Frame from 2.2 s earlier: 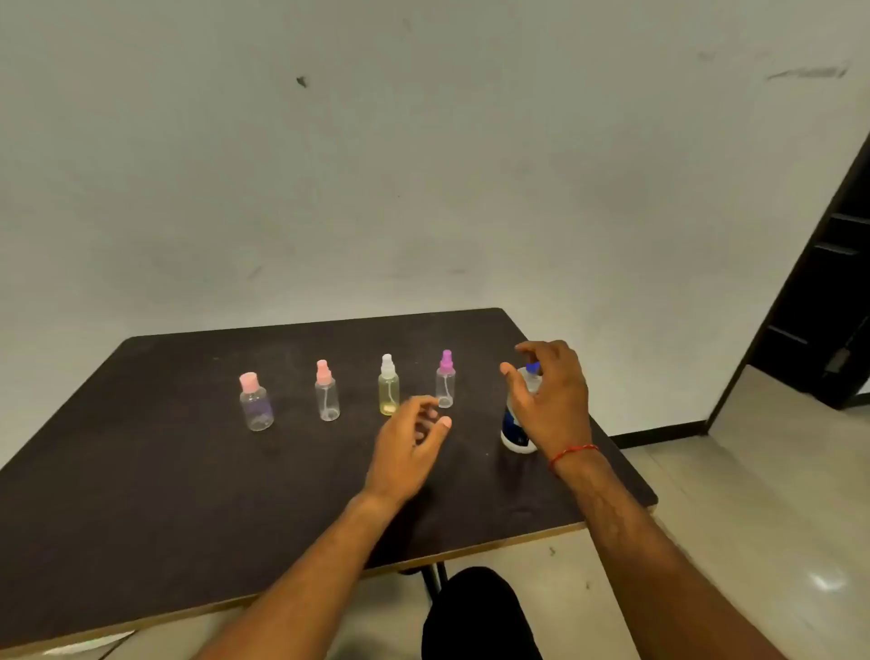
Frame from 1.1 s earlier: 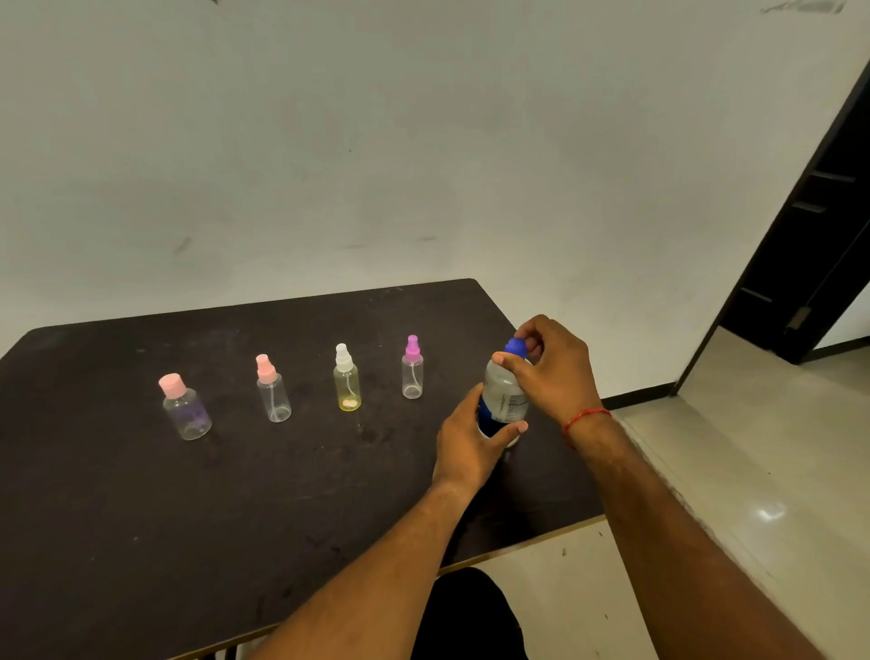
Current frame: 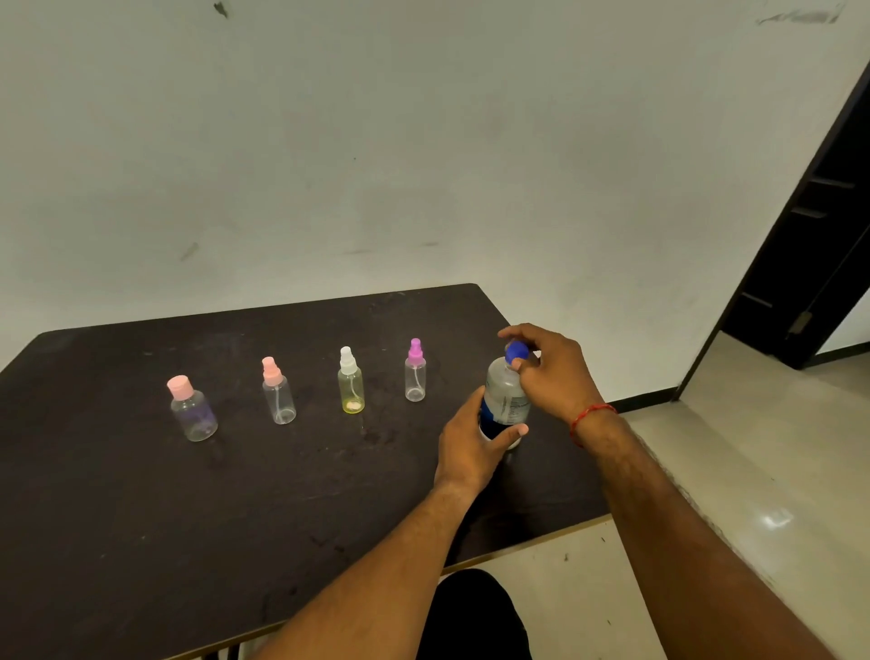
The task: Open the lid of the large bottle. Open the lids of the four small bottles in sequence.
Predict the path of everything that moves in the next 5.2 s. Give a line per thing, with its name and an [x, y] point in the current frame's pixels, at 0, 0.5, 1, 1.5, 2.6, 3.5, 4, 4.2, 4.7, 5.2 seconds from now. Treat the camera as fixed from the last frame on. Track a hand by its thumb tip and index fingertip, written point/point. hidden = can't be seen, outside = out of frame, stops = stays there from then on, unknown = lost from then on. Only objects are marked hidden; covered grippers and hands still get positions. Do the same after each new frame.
blue screw cap: [518, 352] [518, 351] [518, 351] [518, 351] [551, 401] [532, 463] stops
purple spray top: [415, 350] [415, 350] [415, 350] [415, 350] [415, 350] [415, 350] [415, 350] [415, 349] [411, 353] [406, 366]
small clear bottle: [415, 381] [415, 381] [415, 381] [415, 381] [415, 381] [415, 381] [415, 381] [412, 372] [403, 387] [402, 404]
left hand: [528, 425]/[502, 388] [528, 424]/[498, 386] [526, 425]/[497, 386] [527, 427]/[500, 391] [527, 427]/[498, 388] [486, 430]/[460, 390] [410, 410]/[405, 396] [408, 410]/[399, 394] [409, 409]/[381, 379] [410, 413]/[401, 394]
right hand: [518, 365]/[501, 339] [513, 368]/[500, 328] [511, 363]/[508, 327] [511, 365]/[501, 335] [540, 408]/[547, 388] [531, 476]/[547, 443] [423, 412]/[426, 386] [403, 360]/[419, 333] [397, 362]/[406, 357] [391, 380]/[397, 373]

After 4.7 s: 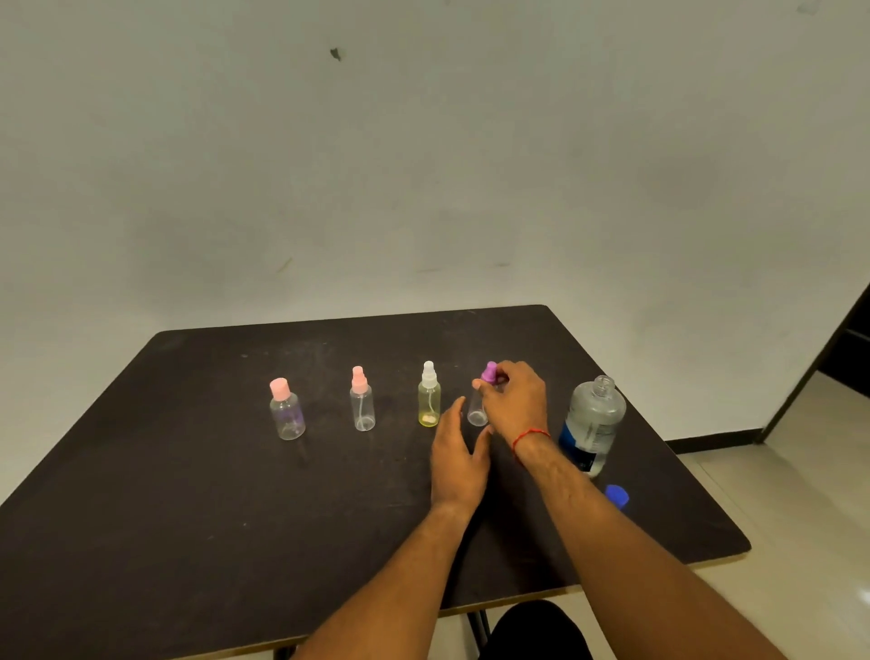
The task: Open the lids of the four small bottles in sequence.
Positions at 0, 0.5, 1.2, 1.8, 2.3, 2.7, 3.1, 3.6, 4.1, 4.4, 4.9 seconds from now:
left hand: [486, 429]/[458, 396] [487, 433]/[479, 412] [487, 429]/[479, 414] [486, 430]/[479, 415] [485, 428]/[475, 412] [486, 429]/[477, 414] stops
right hand: [477, 380]/[485, 376] [472, 398]/[478, 392] [474, 394]/[485, 358] [476, 392]/[487, 352] [472, 390]/[490, 355] [475, 393]/[491, 352] [477, 386]/[490, 353] [472, 389]/[492, 353] [467, 386]/[491, 355] [484, 390]/[487, 351] [474, 399]/[484, 350]

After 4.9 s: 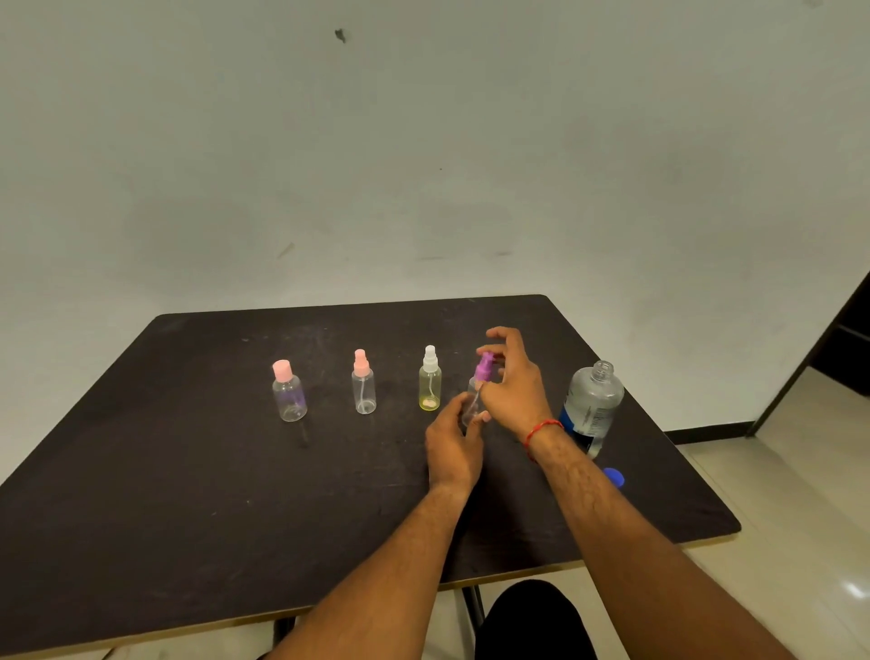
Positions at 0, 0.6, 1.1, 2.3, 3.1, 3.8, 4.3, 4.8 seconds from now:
purple spray top: [485, 365] [505, 347] [527, 374] [506, 402] stops
small clear bottle: [473, 401] [478, 399] [479, 386] [489, 376] [484, 369] stops
white spray top: [430, 358] [430, 358] [430, 358] [430, 358] [430, 358] [430, 358] [423, 374] [429, 377]
small yellowish bottle: [430, 389] [430, 389] [430, 389] [430, 389] [430, 389] [426, 384] [413, 408] [416, 408]
left hand: [482, 414]/[484, 397] [486, 413]/[479, 397] [484, 400]/[473, 391] [491, 396]/[485, 384] [440, 410]/[417, 389] [439, 388]/[426, 377] [430, 413]/[419, 386] [430, 416]/[425, 394]
right hand: [475, 382]/[486, 334] [494, 354]/[497, 346] [519, 372]/[515, 362] [503, 400]/[499, 396] [496, 403]/[502, 390] [479, 404]/[479, 389] [407, 381]/[422, 375] [427, 394]/[416, 370]

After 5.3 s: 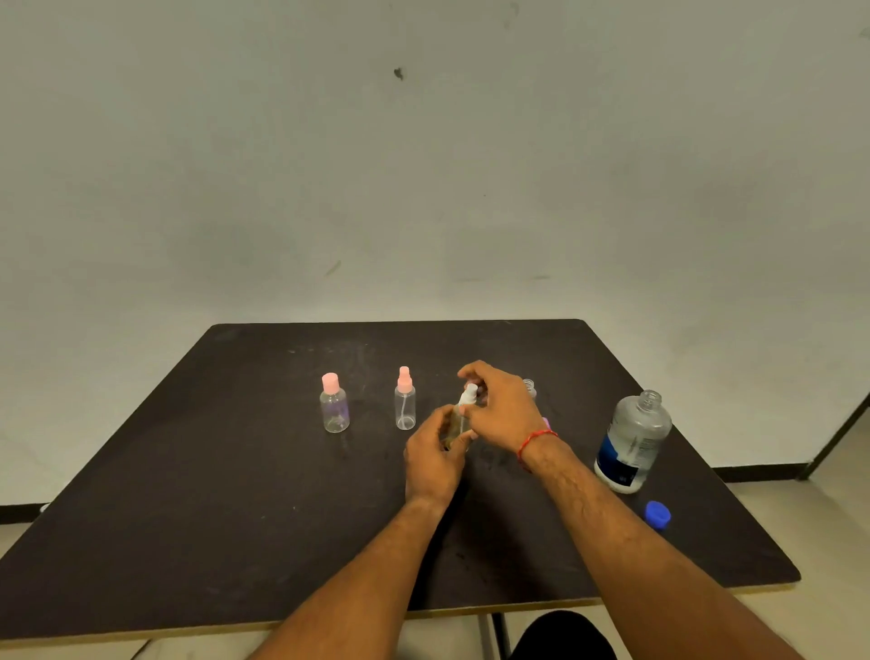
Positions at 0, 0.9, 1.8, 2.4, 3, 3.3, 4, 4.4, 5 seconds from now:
white spray top: [469, 393] [471, 395] [471, 395] [472, 394] [476, 393] [472, 400] [527, 389] [522, 423] [492, 430]
small yellowish bottle: [455, 426] [457, 427] [457, 427] [457, 427] [457, 427] [456, 429] [460, 426] [459, 422] [460, 399]
left hand: [474, 434]/[467, 411] [475, 435]/[467, 414] [475, 434]/[468, 414] [476, 436]/[469, 414] [477, 435]/[468, 411] [476, 435]/[468, 414] [476, 434]/[466, 414] [470, 431]/[459, 414] [470, 412]/[458, 397]
right hand: [462, 408]/[459, 380] [468, 412]/[453, 391] [465, 415]/[453, 388] [460, 412]/[456, 381] [455, 402]/[466, 384] [468, 418]/[454, 390] [522, 394]/[511, 380] [512, 425]/[513, 410] [490, 428]/[495, 434]

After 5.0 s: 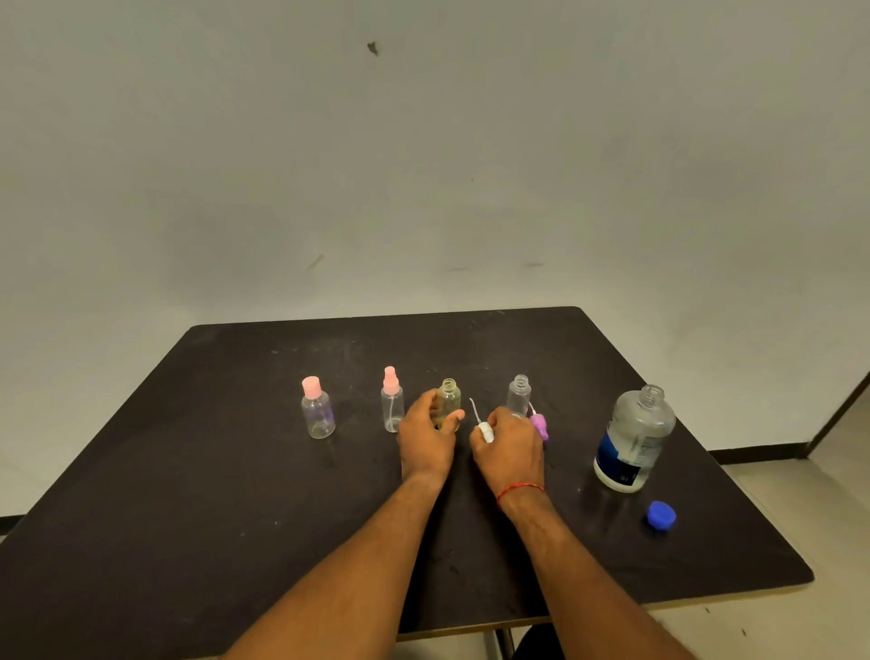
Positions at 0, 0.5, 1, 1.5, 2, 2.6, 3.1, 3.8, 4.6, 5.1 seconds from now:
small yellowish bottle: [449, 403] [448, 398] [449, 398] [452, 402] [405, 416] stops
pink spray top: [390, 378] [390, 378] [390, 378] [390, 378] [390, 378] [390, 378] [397, 392] [397, 405] stops
small clear bottle: [393, 411] [393, 411] [393, 411] [393, 411] [393, 411] [392, 407] [387, 423] [382, 440] stops
left hand: [462, 412]/[448, 396] [462, 411]/[447, 394] [464, 414]/[450, 401] [465, 414]/[445, 399] [430, 426]/[407, 415] [408, 407]/[379, 389] [408, 423]/[399, 408] [406, 440]/[401, 419] stops
right hand: [484, 429]/[488, 435] [475, 420]/[485, 429] [479, 424]/[483, 434] [480, 428]/[491, 437] [479, 440]/[490, 436] [435, 412]/[447, 397] [390, 389]/[406, 380] [393, 417]/[391, 419] [385, 415]/[385, 381] [388, 414]/[384, 381]

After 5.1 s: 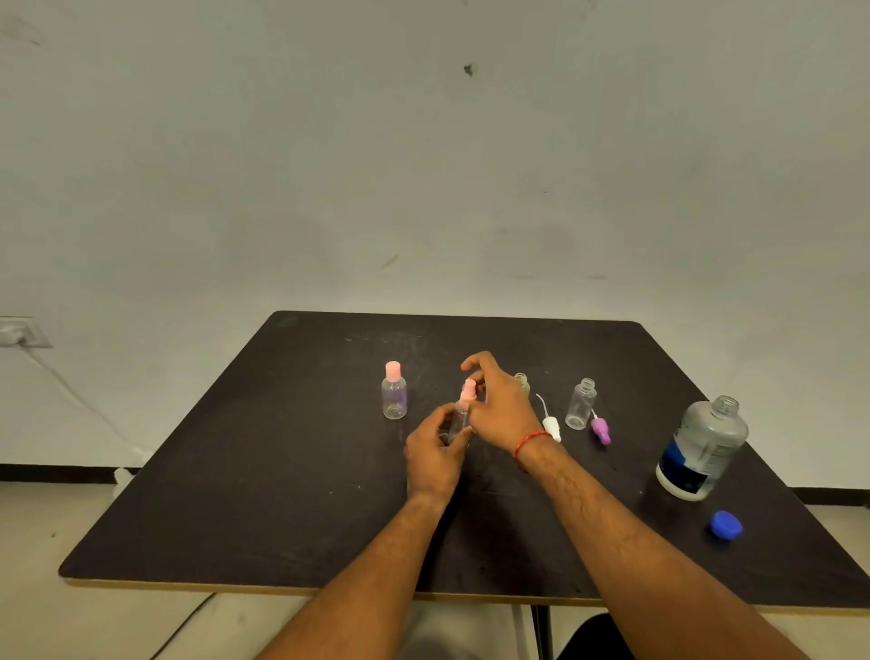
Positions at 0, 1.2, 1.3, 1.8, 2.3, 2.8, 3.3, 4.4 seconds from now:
pink spray top: [468, 391] [469, 390] [468, 390] [468, 389] [470, 389] [470, 390] [494, 369] [486, 425]
small clear bottle: [455, 423] [454, 424] [453, 424] [453, 423] [453, 423] [453, 425] [451, 421] [450, 397]
left hand: [474, 428]/[469, 408] [473, 426]/[465, 406] [472, 427]/[466, 407] [473, 426]/[468, 407] [475, 426]/[469, 408] [473, 429]/[470, 408] [465, 426]/[455, 407] [462, 408]/[449, 396]
right hand: [464, 401]/[463, 370] [458, 395]/[468, 367] [459, 395]/[469, 375] [456, 398]/[470, 371] [453, 396]/[471, 373] [454, 398]/[469, 386] [491, 374]/[480, 365] [481, 424]/[490, 429]

